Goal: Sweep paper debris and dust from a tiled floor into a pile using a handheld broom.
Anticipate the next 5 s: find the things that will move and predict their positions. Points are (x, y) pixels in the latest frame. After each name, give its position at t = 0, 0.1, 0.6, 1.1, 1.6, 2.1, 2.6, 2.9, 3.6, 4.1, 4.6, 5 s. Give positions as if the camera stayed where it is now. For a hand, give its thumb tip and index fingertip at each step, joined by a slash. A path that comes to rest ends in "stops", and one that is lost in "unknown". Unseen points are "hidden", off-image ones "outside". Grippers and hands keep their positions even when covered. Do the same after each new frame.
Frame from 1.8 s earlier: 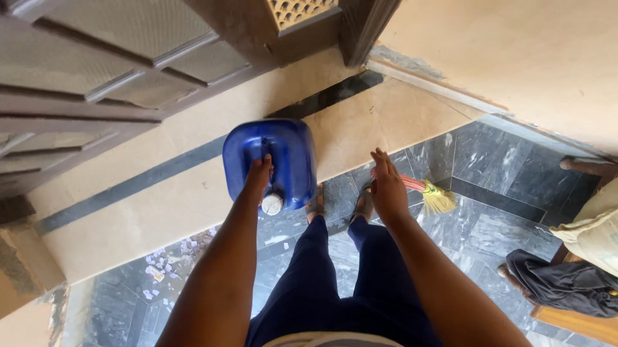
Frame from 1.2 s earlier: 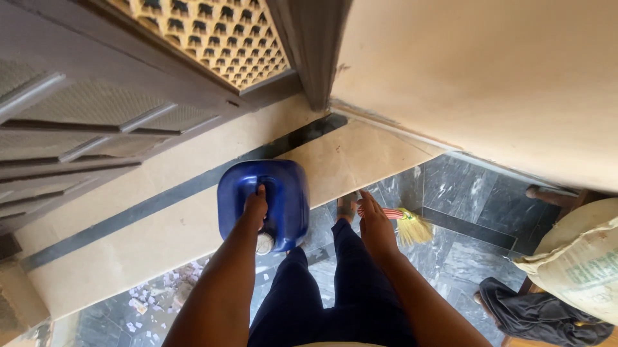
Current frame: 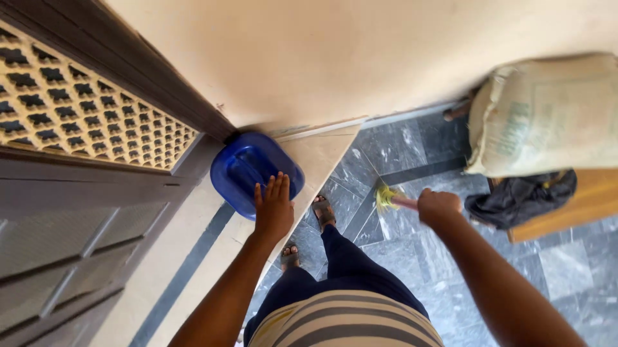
hand broom with red striped handle and yellow head: (404, 201) (411, 211) (422, 244) (359, 270) (380, 264) (342, 252) outside (441, 297) (371, 217) (437, 314) (424, 265) (380, 201)
left hand: (291, 203)/(285, 176) (299, 212)/(296, 182) (316, 260)/(322, 232) (330, 300)/(336, 273) (329, 303)/(340, 277) (306, 298)/(326, 275) (343, 301)/(369, 284) (334, 288)/(358, 269) (350, 250)/(371, 230) (406, 246)/(434, 230) (404, 226)/(434, 211) (370, 189)/(400, 162)
right hand: (426, 212)/(431, 200) (444, 229)/(453, 216) (462, 301)/(447, 311) (376, 319)/(379, 325) (381, 320)/(377, 321) (342, 310)/(343, 299) outside (382, 334)/(389, 337) (365, 264)/(366, 260) (398, 328)/(390, 333) (379, 313)/(375, 321) (368, 262)/(367, 266)

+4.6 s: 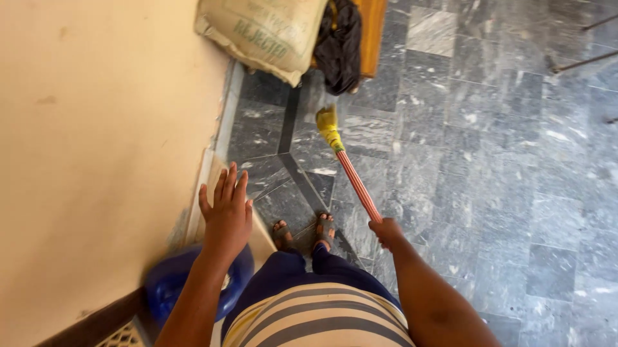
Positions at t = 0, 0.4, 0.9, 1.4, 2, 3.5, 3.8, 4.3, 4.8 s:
hand broom with red striped handle and yellow head: (348, 166) (267, 182) (271, 186) (386, 173) (346, 153) (266, 106) (257, 109) (365, 135) (367, 130)
left hand: (249, 203)/(243, 174) (199, 220)/(182, 187) (195, 224)/(179, 193) (230, 197)/(223, 161) (262, 181)/(257, 146) (209, 109)/(211, 76) (191, 120)/(193, 88) (229, 104)/(235, 72) (235, 100)/(242, 68)
right hand: (369, 226)/(374, 233) (313, 220)/(319, 220) (312, 216)/(305, 204) (381, 209)/(384, 209) (368, 214)/(374, 200) (295, 156)/(297, 145) (277, 145)/(276, 139) (368, 174)/(370, 174) (360, 178)/(368, 175)

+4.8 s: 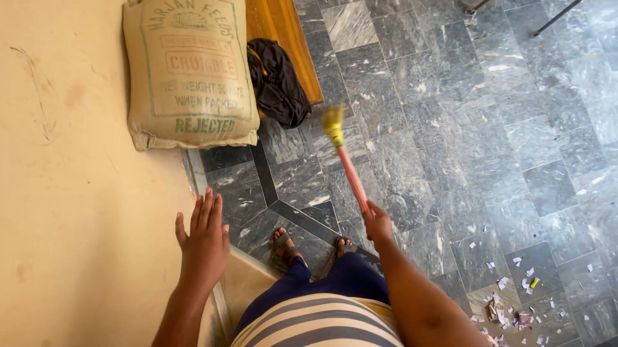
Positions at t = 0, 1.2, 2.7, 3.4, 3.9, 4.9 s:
hand broom with red striped handle and yellow head: (347, 163) (348, 174) (348, 194) (314, 286) (422, 219) (569, 140)
left hand: (225, 228)/(217, 197) (243, 268)/(232, 235) outside/(271, 327) outside (362, 340)/(348, 315) (507, 120)/(525, 82)
right hand: (363, 211)/(368, 203) (374, 206)/(373, 200) (387, 214)/(384, 210) (365, 291)/(357, 286) (458, 243)/(451, 237) outside

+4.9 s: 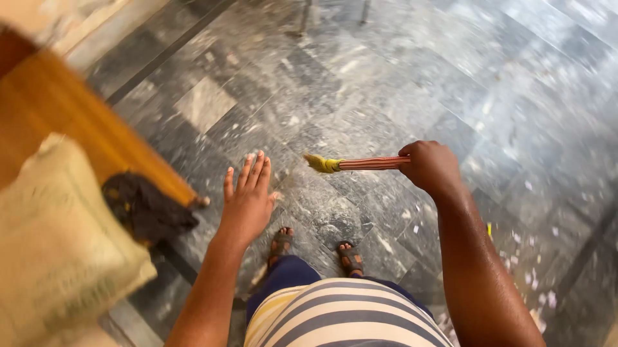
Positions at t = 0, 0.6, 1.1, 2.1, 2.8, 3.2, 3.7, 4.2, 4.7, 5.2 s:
hand broom with red striped handle and yellow head: (357, 164) (404, 268) outside (247, 265) (268, 263) (279, 246) (336, 334) outside (367, 314) outside
left hand: (274, 195)/(265, 159) (334, 210)/(362, 186) (279, 302)/(318, 298) (232, 221)/(265, 224) (238, 181)/(270, 179) (248, 178)/(279, 174) (305, 235)/(339, 236) (345, 284)/(382, 281) (356, 294)/(393, 288) (362, 282)/(402, 276)
right hand: (404, 167)/(403, 159) (420, 334)/(428, 341) outside (211, 286)/(209, 291) (230, 285)/(231, 290) (239, 279)/(240, 285) outside outside (327, 331)/(332, 333) outside

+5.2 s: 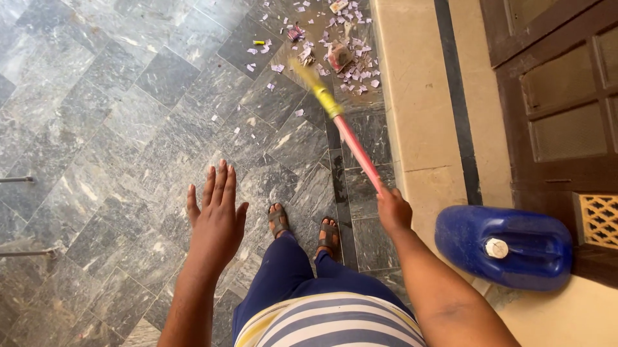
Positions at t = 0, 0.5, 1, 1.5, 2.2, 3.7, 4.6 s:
hand broom with red striped handle and yellow head: (340, 122) (367, 147) (291, 131) (364, 117) (336, 110) (340, 81) (353, 30)
large crumpled pink-brown wrapper: (340, 57) (340, 57) (340, 57) (340, 57) (340, 57) (338, 58) (264, 24)
small yellow wrapper: (259, 42) (259, 42) (259, 42) (259, 42) (259, 42) (259, 42) outside
pile of torn lilac paper scraps: (338, 60) (338, 60) (338, 60) (338, 60) (338, 60) (309, 57) (240, 54)
left hand: (245, 205)/(230, 168) (213, 190)/(203, 152) (186, 151)/(174, 107) (210, 112)/(203, 69) (235, 83)/(229, 41) (216, 44)/(211, 3) (223, 6)/outside
right hand: (377, 197)/(377, 179) (369, 183)/(370, 180) (327, 177)/(328, 167) (373, 181)/(380, 170) (352, 149)/(354, 145) (347, 121)/(352, 116) (363, 110)/(370, 93)

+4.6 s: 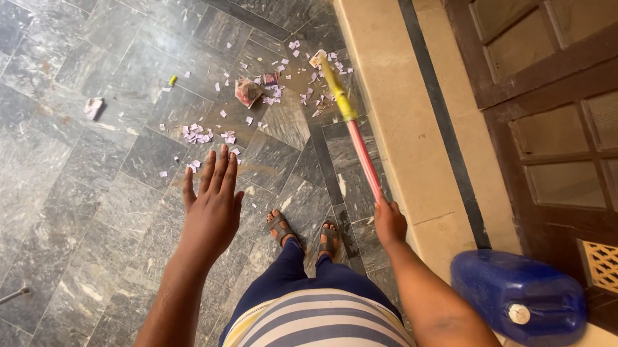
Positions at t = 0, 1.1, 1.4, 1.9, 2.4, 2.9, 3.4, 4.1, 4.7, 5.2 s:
hand broom with red striped handle and yellow head: (352, 127) (386, 164) (345, 173) (360, 209) (360, 202) (288, 188) (361, 146) (303, 116) (355, 94) (324, 135)
large crumpled pink-brown wrapper: (248, 92) (248, 92) (248, 92) (248, 92) (248, 92) (248, 92) (248, 92) (250, 86) (247, 77) (247, 77)
small dark pink wrapper: (270, 79) (270, 79) (270, 79) (270, 79) (270, 79) (270, 79) (270, 79) (257, 64) (195, 37) (195, 37)
small yellow wrapper: (173, 80) (160, 48) stops
pile of torn lilac paper scraps: (227, 125) (214, 131) stops
left hand: (240, 193)/(231, 154) (265, 250)/(256, 214) (246, 265)/(234, 230) (236, 268)/(226, 233) (196, 284)/(188, 249) (169, 286)/(158, 252) (207, 221)/(198, 185) (250, 151)/(241, 112) (262, 132)/(255, 91) (217, 148)/(205, 111)
right hand: (376, 206)/(379, 189) (389, 215)/(394, 204) (372, 225)/(372, 214) (372, 245)/(375, 239) (361, 252)/(367, 242) (327, 248)/(329, 232) (368, 209)/(376, 195) (343, 162)/(342, 150) (381, 164)/(387, 145) (347, 177)/(348, 167)

